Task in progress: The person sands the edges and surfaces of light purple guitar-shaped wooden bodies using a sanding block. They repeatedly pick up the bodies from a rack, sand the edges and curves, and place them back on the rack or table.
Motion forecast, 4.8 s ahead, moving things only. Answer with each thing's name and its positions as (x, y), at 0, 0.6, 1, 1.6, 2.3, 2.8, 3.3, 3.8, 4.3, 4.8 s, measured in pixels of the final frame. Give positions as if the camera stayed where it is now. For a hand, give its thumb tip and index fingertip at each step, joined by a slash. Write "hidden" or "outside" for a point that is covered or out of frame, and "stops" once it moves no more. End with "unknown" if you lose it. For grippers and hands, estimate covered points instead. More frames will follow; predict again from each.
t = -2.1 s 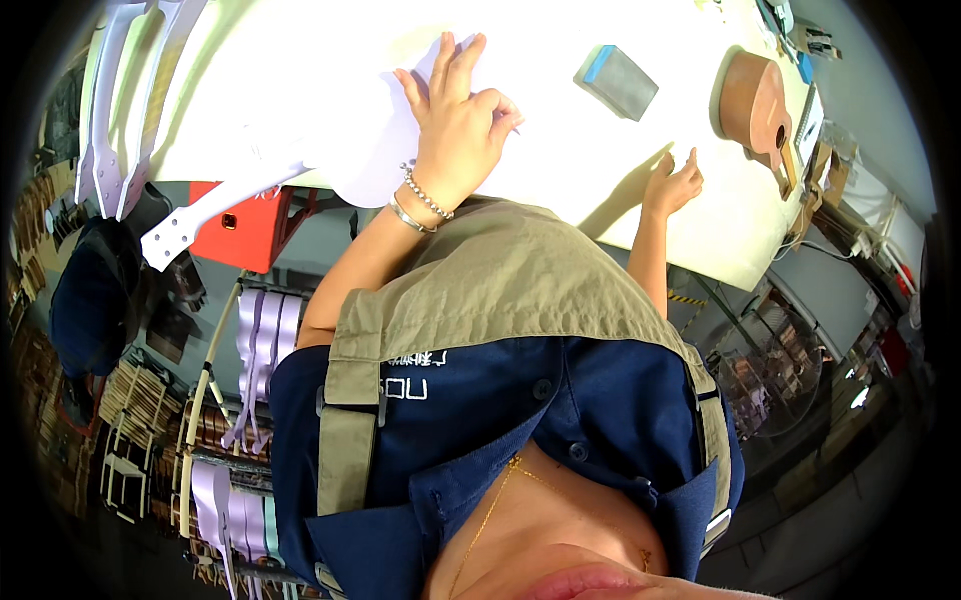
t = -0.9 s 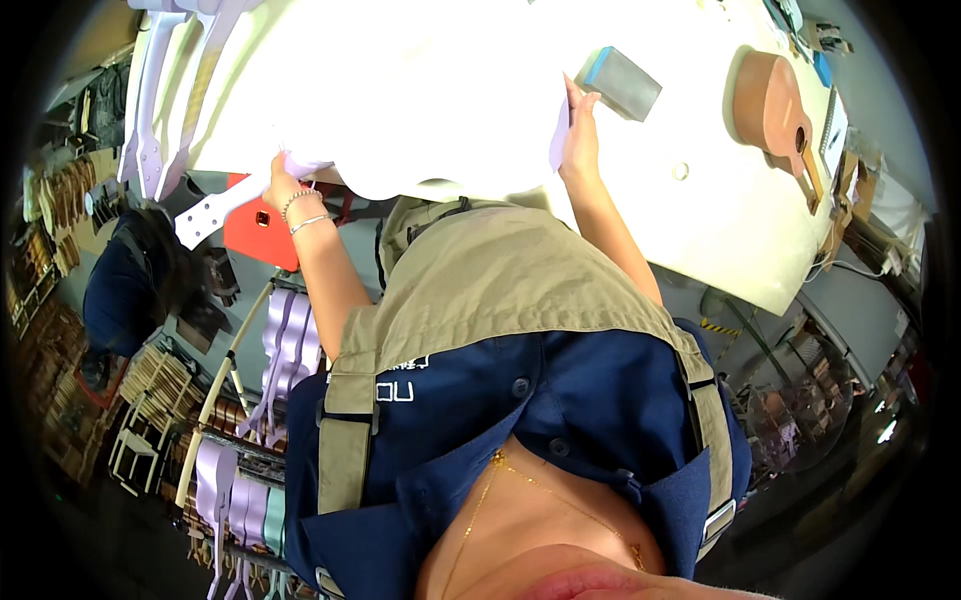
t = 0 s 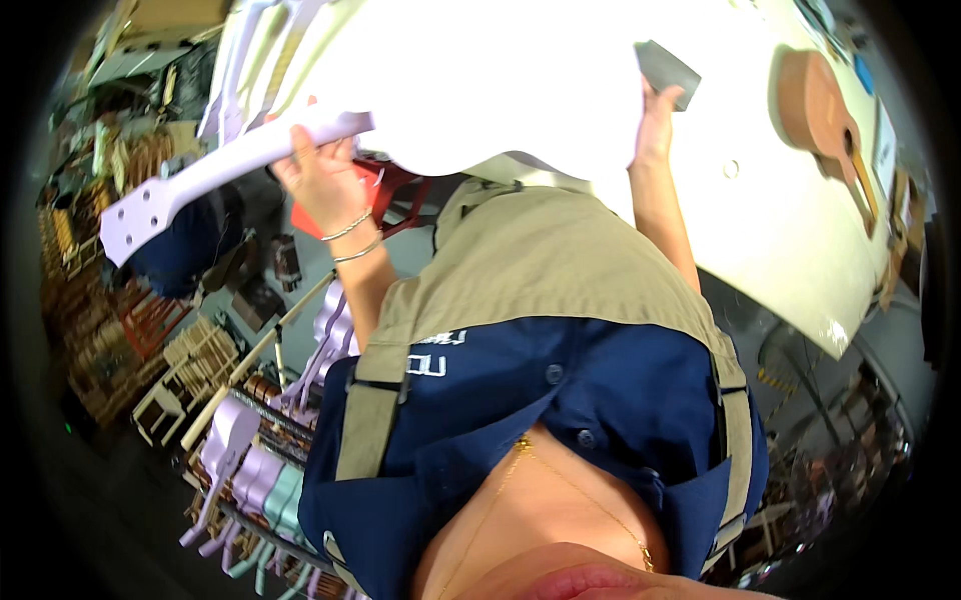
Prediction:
light purple ukulele body: (466, 102) (480, 100) (519, 88) (524, 83) (502, 84) (302, 221) (280, 240) (290, 231) (401, 89) outside
left hand: (294, 130)/(275, 115) (298, 148)/(279, 101) (317, 114)/(294, 60) (286, 136)/(301, 78) (258, 149)/(251, 62) (211, 142)/(171, 114) (193, 163)/(157, 154) (141, 318)/(106, 255) (275, 170)/(279, 147) (306, 66)/(322, 56)
right hand: (680, 87)/(624, 64) (616, 134)/(620, 96) (643, 102)/(626, 79) (664, 90)/(624, 71) (654, 86)/(600, 75) (596, 82)/(534, 110) (584, 88)/(529, 115) (556, 84)/(510, 103) (644, 5)/outside outside

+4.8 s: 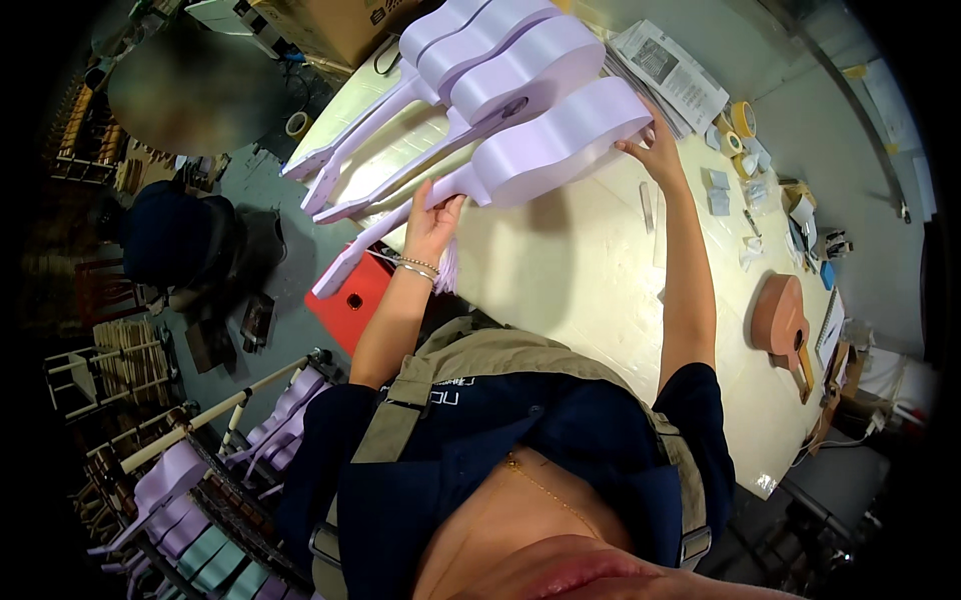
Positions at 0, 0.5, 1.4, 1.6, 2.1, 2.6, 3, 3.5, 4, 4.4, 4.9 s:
light purple ukulele body: (533, 153) (520, 119) (480, 268) stops
light purple ukulele body: outside outside outside outside outside outside (436, 410) (513, 337) (520, 304) (546, 309) (552, 305)
left hand: (425, 181)/(439, 178) (426, 162)/(443, 160) (295, 552)/(300, 549) outside outside outside (264, 540)/(274, 524) (413, 410)/(401, 368) (389, 320)/(402, 290) (458, 342)/(462, 295) (566, 438)/(538, 337)
right hand: (613, 146)/(639, 98) (602, 117)/(622, 71) (485, 295)/(477, 280) (460, 318)/(452, 305) (437, 360)/(430, 350) (459, 365)/(454, 355) (574, 354)/(530, 339) (664, 335)/(619, 315) (678, 336)/(629, 307) (679, 340)/(642, 312) (620, 346)/(624, 325)

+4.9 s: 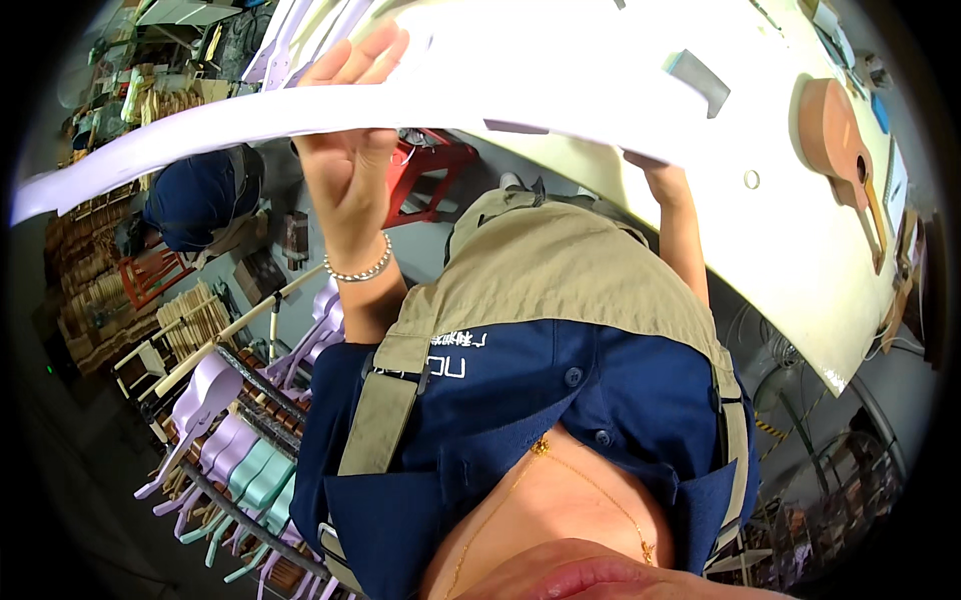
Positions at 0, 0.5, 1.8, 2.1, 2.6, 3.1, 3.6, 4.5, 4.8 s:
light purple ukulele body: (518, 97) (519, 103) (426, 127) (403, 153) (481, 120) (508, 114) (573, 94) (469, 88) (491, 93)
left hand: (385, 138)/(345, 40) (330, 162)/(338, 40) (371, 163)/(385, 148) (361, 159)/(376, 145) (316, 125)/(332, 112) (372, 94)/(330, 67) (568, 68)/outside (324, 106)/(340, 88) (327, 100)/(341, 81)
right hand: (629, 146)/(630, 122) (608, 152)/(614, 128) (556, 225)/(599, 68) (538, 219)/(528, 133) (592, 169)/(633, 84) (610, 161)/(676, 86) (596, 160)/(667, 76) (669, 143)/(625, 105) (677, 146)/(630, 109)

